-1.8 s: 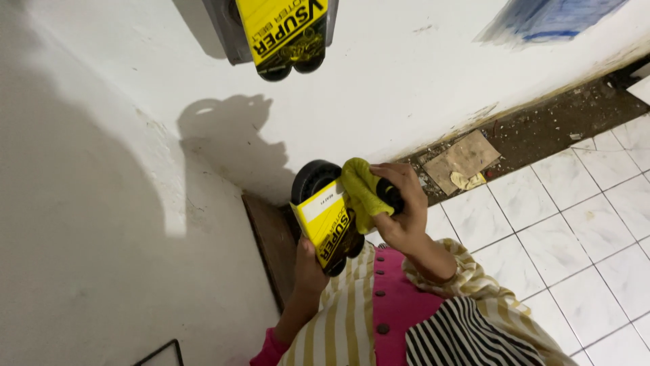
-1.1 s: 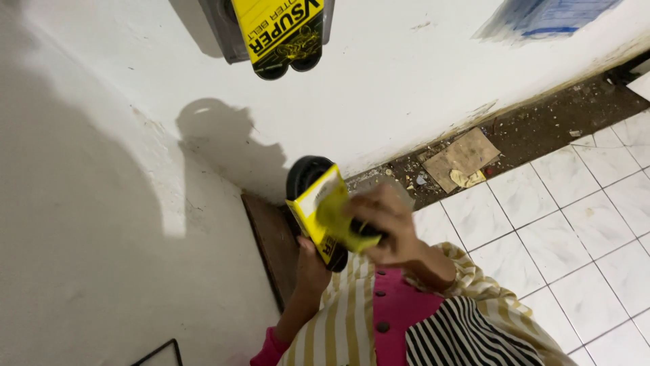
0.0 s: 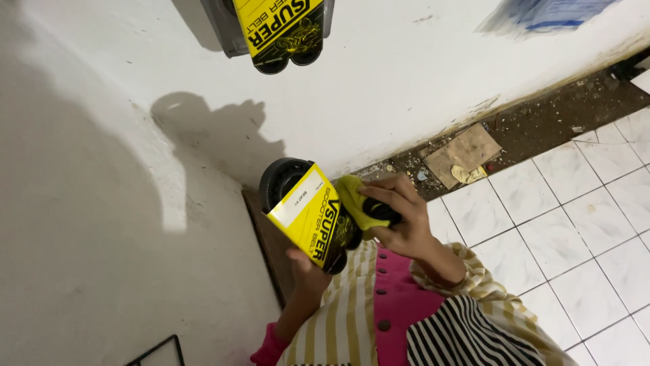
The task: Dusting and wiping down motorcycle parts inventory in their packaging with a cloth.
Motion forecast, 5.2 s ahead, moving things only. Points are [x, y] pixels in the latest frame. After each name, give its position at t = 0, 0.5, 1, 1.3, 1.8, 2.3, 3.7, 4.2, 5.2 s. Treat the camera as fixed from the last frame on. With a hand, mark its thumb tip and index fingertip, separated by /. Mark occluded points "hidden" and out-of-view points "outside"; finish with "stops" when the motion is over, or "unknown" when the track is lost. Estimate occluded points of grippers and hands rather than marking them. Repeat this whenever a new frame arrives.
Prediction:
yellow-sleeved black scooter belt: [310, 216] [327, 215] [323, 211] [336, 223] [337, 223] [340, 226] [335, 224] [303, 210] [297, 213]
yellow-green cloth with black grip: [364, 203] [368, 253] [360, 275] [373, 195] [376, 201] [359, 184] [365, 185] [339, 252] [351, 228]
left hand: [321, 251]/[317, 235] [311, 219]/[315, 200] [313, 215]/[319, 201] [323, 221]/[325, 203] [324, 221]/[322, 202] [322, 215]/[350, 222] [296, 238]/[327, 225] [285, 230]/[297, 209] [265, 231]/[305, 203]
right hand: [369, 220]/[365, 189] [377, 264]/[366, 242] [366, 277]/[350, 259] [372, 214]/[370, 181] [379, 222]/[372, 181] [360, 183]/[368, 162] [365, 182]/[374, 162] [348, 271]/[334, 244] [356, 242]/[346, 219]

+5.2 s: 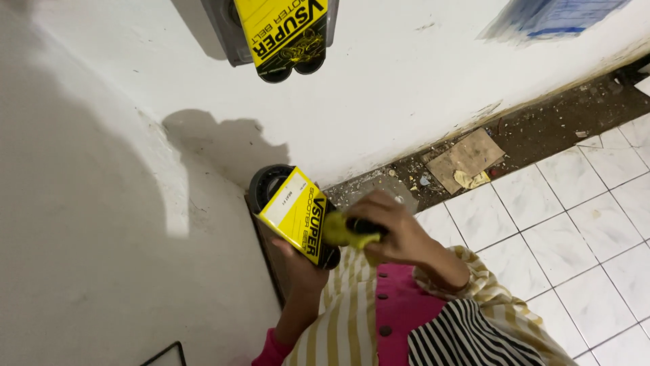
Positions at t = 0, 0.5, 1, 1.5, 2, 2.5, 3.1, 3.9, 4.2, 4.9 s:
yellow-sleeved black scooter belt: [297, 216] [318, 224] [325, 216] [328, 219] [338, 230] [339, 230] [329, 219] [329, 233] [326, 228] [299, 215]
yellow-green cloth with black grip: [349, 230] [358, 210] [340, 263] [332, 262] [369, 202] [369, 191] [326, 273] [367, 207] [363, 205] [341, 262]
left hand: [264, 232]/[305, 205] [292, 239]/[320, 231] [290, 237]/[328, 236] [293, 239]/[328, 238] [293, 246]/[326, 244] [297, 252]/[327, 250] [298, 248]/[327, 246] [301, 251]/[326, 245] [295, 243]/[322, 239] [274, 238]/[295, 214]
right hand: [355, 244]/[344, 221] [363, 225]/[357, 199] [348, 272]/[341, 242] [344, 270]/[334, 243] [370, 224]/[369, 188] [369, 200]/[376, 176] [344, 289]/[330, 251] [372, 226]/[372, 192] [364, 220]/[365, 194] [346, 278]/[336, 243]

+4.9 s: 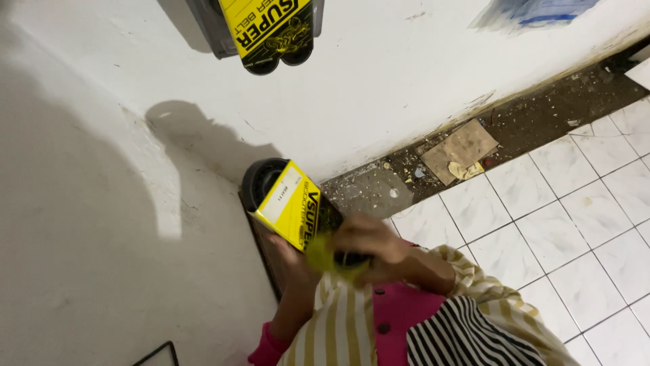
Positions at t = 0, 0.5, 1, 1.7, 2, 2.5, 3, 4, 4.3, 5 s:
yellow-sleeved black scooter belt: [292, 209] [279, 204] [283, 210] [324, 218] [307, 210] [306, 210] [322, 214] [307, 226] [320, 214] [323, 210]
yellow-green cloth with black grip: [336, 256] [335, 252] [368, 185] [357, 230] [351, 271] [352, 278] [349, 253] [327, 255] [343, 197] [332, 245]
left hand: [267, 234]/[288, 208] [255, 237]/[275, 204] [264, 232]/[278, 198] [311, 208]/[314, 188] [294, 209]/[297, 191] [293, 207]/[296, 189] [313, 210]/[325, 196] [307, 211]/[320, 208] [282, 221]/[317, 213] [291, 228]/[325, 224]
right hand: [341, 273]/[330, 237] [340, 266]/[332, 242] [367, 195]/[369, 170] [363, 248]/[354, 213] [365, 281]/[341, 251] [352, 281]/[336, 262] [373, 275]/[346, 239] [334, 273]/[322, 252] [348, 211]/[342, 188] [340, 258]/[336, 225]

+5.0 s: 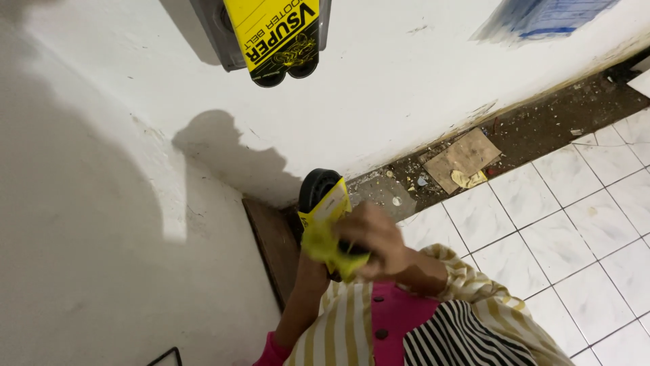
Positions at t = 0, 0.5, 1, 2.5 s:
yellow-sleeved black scooter belt: [325, 216] [333, 227] [324, 218] [280, 211]
yellow-green cloth with black grip: [333, 249] [362, 202] [347, 239] [331, 283]
left hand: [293, 232]/[326, 230] [290, 241]/[322, 239] [291, 245]/[322, 243] [263, 248]/[294, 197]
right hand: [341, 262]/[337, 230] [360, 220]/[363, 188] [350, 256]/[347, 224] [346, 301]/[323, 275]

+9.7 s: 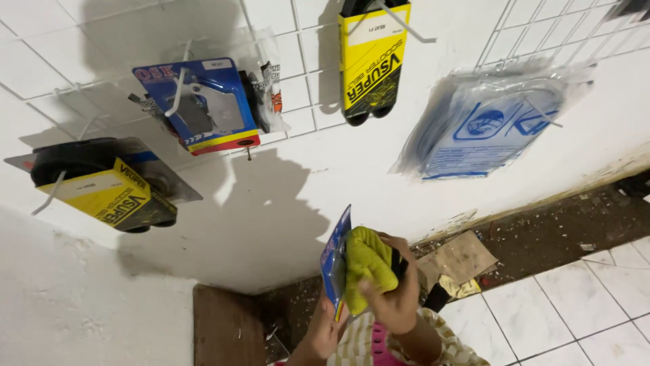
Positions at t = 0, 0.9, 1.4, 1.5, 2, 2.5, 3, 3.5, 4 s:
yellow-green cloth with black grip: [371, 265] [409, 247] [395, 247] [398, 261] [394, 252] [401, 232] [395, 265] [398, 265] [392, 254]
blue brake pad blister pack: [336, 263] [372, 244] [352, 236] [364, 225] [362, 225] [365, 237] [360, 230] [362, 233] [356, 234]
left hand: [328, 300]/[346, 266] [386, 274]/[385, 253] [366, 275]/[354, 255] [359, 256]/[360, 224] [358, 259]/[360, 220] [360, 265]/[363, 225] [356, 257]/[358, 229] [355, 266]/[367, 237] [357, 268]/[356, 243]
right hand: [361, 280]/[379, 240] [402, 254]/[409, 222] [386, 248]/[389, 221] [387, 266]/[388, 240] [384, 254]/[380, 232] [392, 230]/[399, 202] [385, 269]/[384, 242] [385, 268]/[387, 242] [387, 253]/[386, 231]

